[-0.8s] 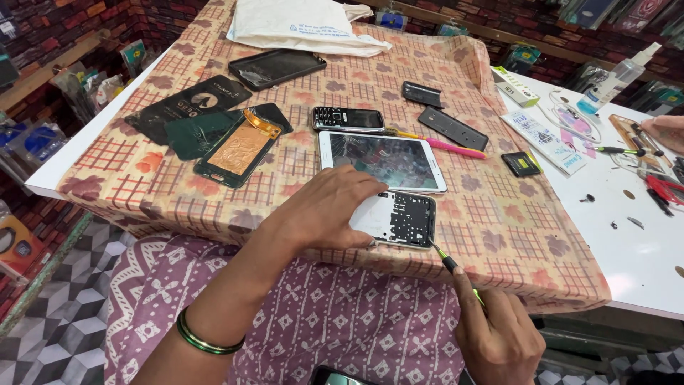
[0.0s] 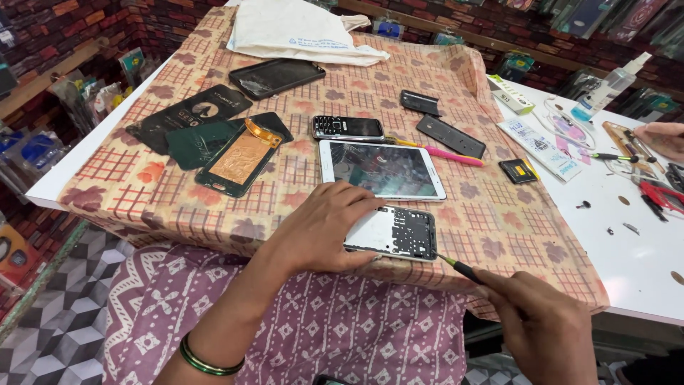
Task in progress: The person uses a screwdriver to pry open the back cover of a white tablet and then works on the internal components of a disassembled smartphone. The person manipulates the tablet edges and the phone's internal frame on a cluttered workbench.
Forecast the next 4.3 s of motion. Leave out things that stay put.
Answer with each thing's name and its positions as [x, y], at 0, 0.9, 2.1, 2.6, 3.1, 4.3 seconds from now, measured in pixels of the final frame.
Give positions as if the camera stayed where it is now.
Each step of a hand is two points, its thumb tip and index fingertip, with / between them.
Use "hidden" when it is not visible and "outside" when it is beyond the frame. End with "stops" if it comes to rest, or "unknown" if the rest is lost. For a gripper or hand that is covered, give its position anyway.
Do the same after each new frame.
black and green screwdriver: [470, 274] [464, 279] [452, 283] [440, 285] [474, 276] [486, 203]
right hand: [485, 291]/[481, 267] [475, 288]/[476, 273] [466, 296]/[460, 276] [459, 304]/[449, 284] [475, 280]/[478, 274] [500, 185]/[493, 195]

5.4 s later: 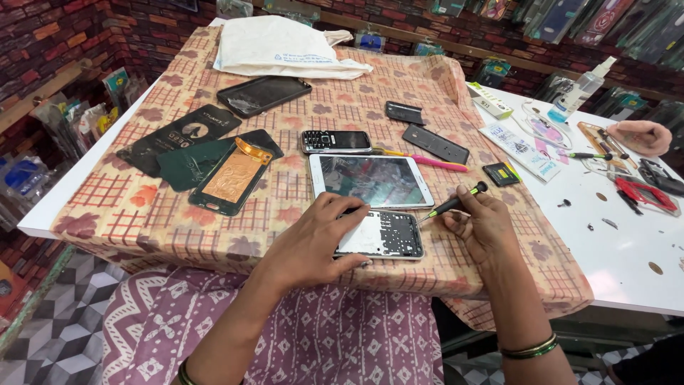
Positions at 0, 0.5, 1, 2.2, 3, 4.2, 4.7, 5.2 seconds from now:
left hand: [362, 262]/[361, 209] [361, 260]/[361, 206] [359, 266]/[346, 210] [107, 323]/[105, 332] [167, 291]/[166, 279] [324, 294]/[330, 276] [383, 272]/[382, 255] [388, 272]/[387, 252]
right hand: [463, 187]/[455, 198] [454, 185]/[448, 194] [468, 182]/[465, 187] [436, 196]/[434, 193] [438, 198]/[435, 198] [435, 202]/[432, 206] stops

